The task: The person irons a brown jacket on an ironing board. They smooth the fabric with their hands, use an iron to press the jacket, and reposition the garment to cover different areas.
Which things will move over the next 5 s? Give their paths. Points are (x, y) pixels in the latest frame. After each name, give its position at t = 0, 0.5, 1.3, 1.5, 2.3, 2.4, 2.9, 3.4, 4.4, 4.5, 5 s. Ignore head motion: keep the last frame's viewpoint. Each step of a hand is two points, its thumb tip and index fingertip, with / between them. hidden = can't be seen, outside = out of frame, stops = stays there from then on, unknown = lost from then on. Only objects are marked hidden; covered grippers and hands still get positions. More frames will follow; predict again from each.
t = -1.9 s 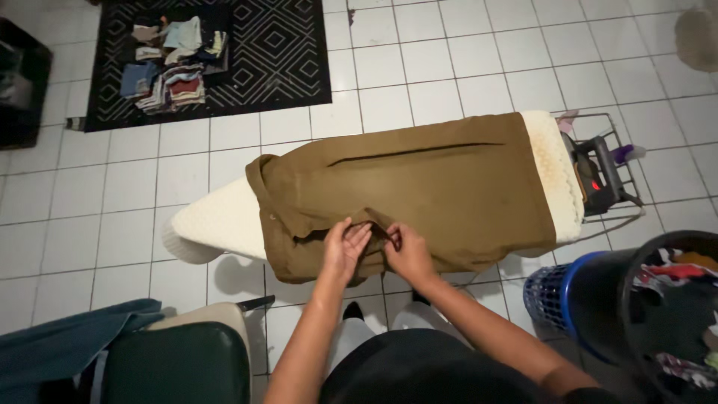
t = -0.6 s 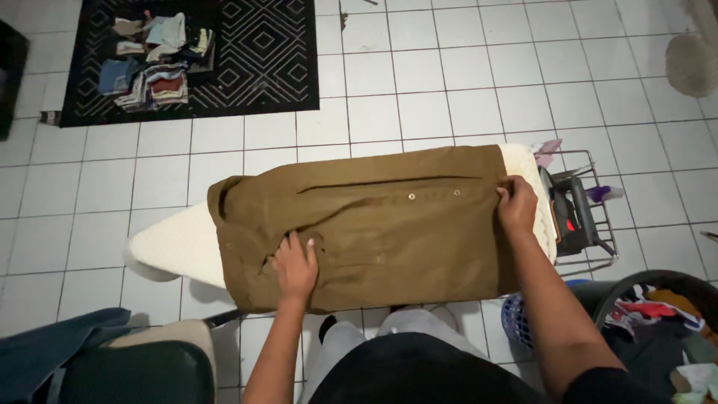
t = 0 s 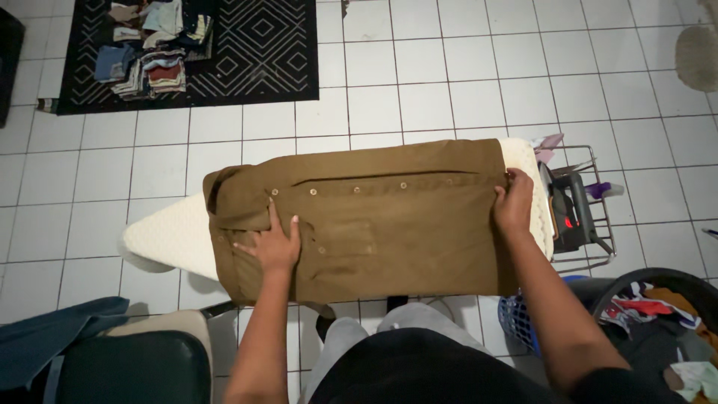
left hand: (296, 219)/(268, 201) (286, 251)/(268, 235) (315, 284)/(311, 271) (306, 279)/(303, 274) (322, 281)/(315, 264) (333, 287)/(330, 265) (307, 243)/(284, 225) (303, 205)/(268, 196) (272, 277)/(245, 256) (272, 275)/(243, 256) (334, 243)/(316, 215)
right hand: (498, 186)/(511, 168) (474, 240)/(482, 214) (341, 277)/(333, 251) (339, 278)/(333, 246) (342, 278)/(335, 250) (347, 270)/(338, 245) (445, 227)/(457, 199) (451, 205)/(468, 176) (517, 273)/(522, 272) (522, 272)/(529, 271) (559, 193)/(587, 183)

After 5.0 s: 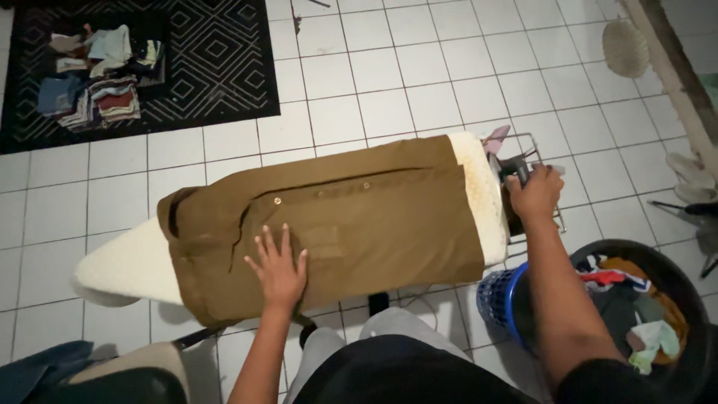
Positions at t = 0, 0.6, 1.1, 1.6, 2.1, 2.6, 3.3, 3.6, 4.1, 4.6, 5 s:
clothes iron: (517, 196) (522, 185) (446, 236) (431, 211) (429, 229) (438, 215) (457, 205) (461, 225) (450, 224) (411, 244) (403, 209)
right hand: (513, 178)/(536, 166) (515, 158)/(535, 159) (442, 215)/(457, 207) (425, 191)/(445, 192) (424, 210)/(442, 211) (432, 196)/(450, 199) (453, 185)/(471, 188) (457, 206)/(476, 209) (444, 205)/(460, 201) (406, 234)/(425, 233) (393, 189)/(412, 187)

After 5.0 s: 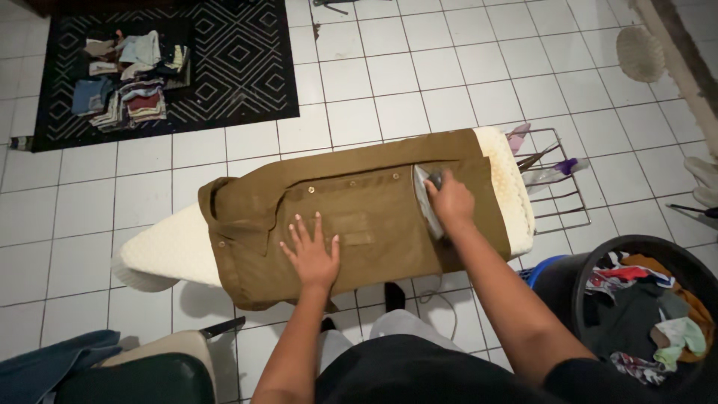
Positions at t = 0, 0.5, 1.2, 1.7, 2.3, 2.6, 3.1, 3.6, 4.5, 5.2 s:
clothes iron: (433, 202) (420, 210) (402, 237) (388, 218) (388, 211) (381, 244) (341, 223) (353, 249) (291, 230) (306, 226)
left hand: (337, 239)/(316, 214) (337, 239)/(317, 214) (337, 239)/(317, 215) (337, 241)/(318, 216) (338, 239)/(317, 216) (315, 250)/(294, 226) (298, 271)/(282, 253) (286, 271)/(266, 253) (268, 243)/(260, 233) (267, 245)/(257, 232)
right hand: (425, 182)/(443, 180) (413, 192)/(432, 190) (396, 223)/(413, 214) (382, 203)/(400, 192) (380, 195)/(399, 179) (374, 232)/(391, 222) (328, 208)/(345, 198) (341, 234)/(359, 226) (274, 220)/(287, 207) (294, 211)/(312, 200)

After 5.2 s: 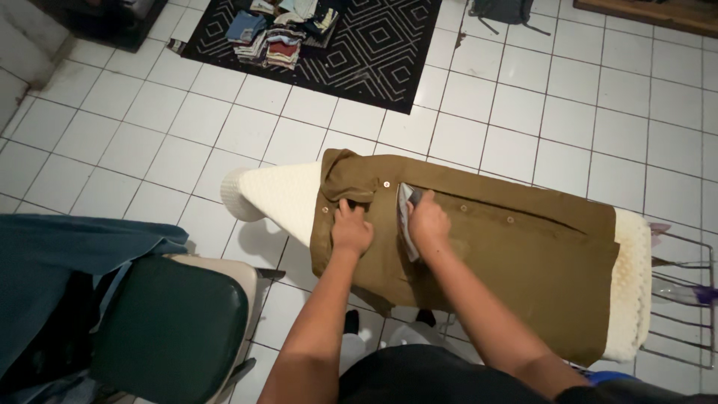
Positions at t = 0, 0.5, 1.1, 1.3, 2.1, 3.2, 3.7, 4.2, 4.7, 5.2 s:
clothes iron: (414, 222) (397, 251) (370, 257) (365, 243) (365, 255) (351, 273) (442, 288) (435, 273) (415, 230) (393, 263)
left hand: (365, 223)/(360, 207) (337, 231)/(341, 218) (315, 243)/(308, 246) (313, 242)/(307, 244) (309, 261)/(310, 267) (299, 281)/(303, 278) (333, 229)/(310, 223) (365, 205)/(352, 181) (357, 178)/(350, 171) (324, 222)/(314, 221)
right hand: (409, 203)/(429, 200) (388, 244)/(402, 231) (363, 253)/(371, 237) (355, 236)/(367, 222) (352, 244)/(363, 229) (348, 265)/(358, 249) (439, 281)/(453, 265) (431, 270)/(446, 255) (410, 222)/(424, 215) (390, 266)/(403, 249)

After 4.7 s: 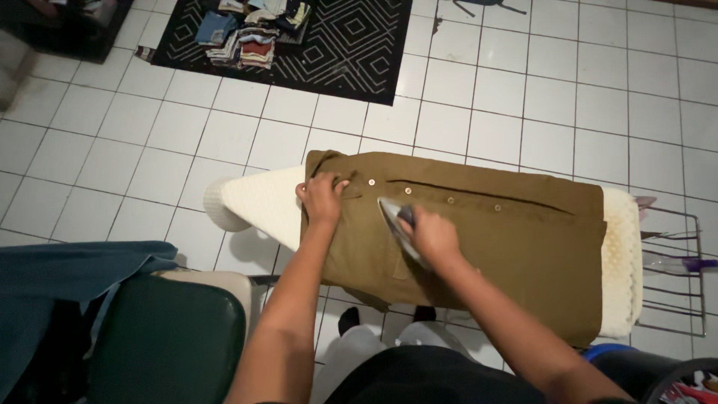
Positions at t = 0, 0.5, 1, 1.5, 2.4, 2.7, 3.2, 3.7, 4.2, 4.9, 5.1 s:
brown jacket: (449, 239) (451, 242) (451, 239) (451, 236) (439, 225) (433, 225) (429, 229) (432, 230) (442, 229) (455, 232) (440, 243)
clothes iron: (407, 231) (388, 266) (382, 233) (469, 254) (584, 282) (621, 301) (671, 262) (661, 262) (679, 267) (665, 271) (665, 271)
left hand: (345, 182)/(337, 176) (314, 230)/(304, 230) (310, 225)/(303, 232) (311, 224)/(301, 230) (310, 225)/(299, 226) (310, 222)/(299, 227) (313, 223)/(298, 228) (314, 225)/(301, 226) (319, 222)/(306, 226) (299, 229)/(298, 228) (286, 273)/(283, 270)
right hand: (401, 223)/(415, 215) (385, 270)/(397, 250) (374, 228)/(388, 219) (467, 248)/(485, 239) (598, 266)/(617, 270) (639, 280)/(659, 288) (691, 239)/(716, 245) (675, 237)/(698, 247) (684, 244)/outside (617, 265)/(615, 277) (602, 309)/(593, 315)

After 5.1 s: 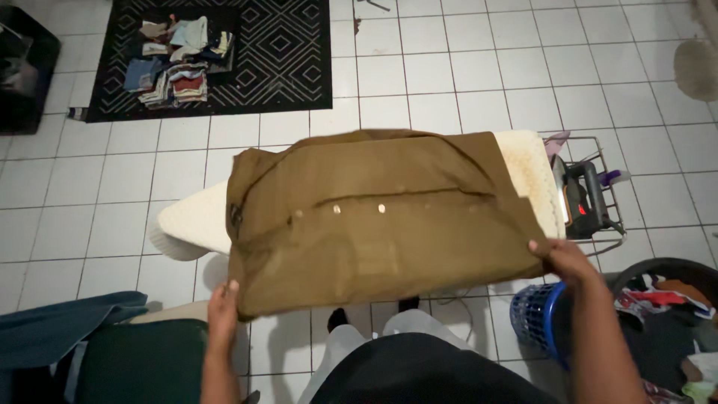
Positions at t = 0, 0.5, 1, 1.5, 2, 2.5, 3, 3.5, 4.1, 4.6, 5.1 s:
brown jacket: (376, 220) (373, 214) (374, 213) (369, 209) (373, 203) (377, 199) (380, 208) stops
clothes iron: (581, 199) (581, 199) (581, 199) (581, 199) (581, 199) (581, 199) (581, 199) (581, 199) (577, 191) (591, 181) (470, 196)
left hand: (234, 283)/(234, 282) (240, 273)/(232, 272) (244, 249)/(237, 246) (304, 231)/(289, 215) (301, 185)/(281, 182) (290, 209)/(276, 199) (287, 231)/(251, 221) (294, 232)/(265, 220) (329, 224)/(293, 211) stops
right hand: (530, 242)/(526, 250) (524, 243)/(540, 247) (525, 219)/(535, 222) (499, 170)/(510, 173) (511, 135)/(517, 135) (516, 168)/(527, 159) (526, 228)/(538, 234) (564, 207)/(567, 209) (574, 166)/(595, 170) (589, 160)/(611, 156) (463, 188)/(475, 178)

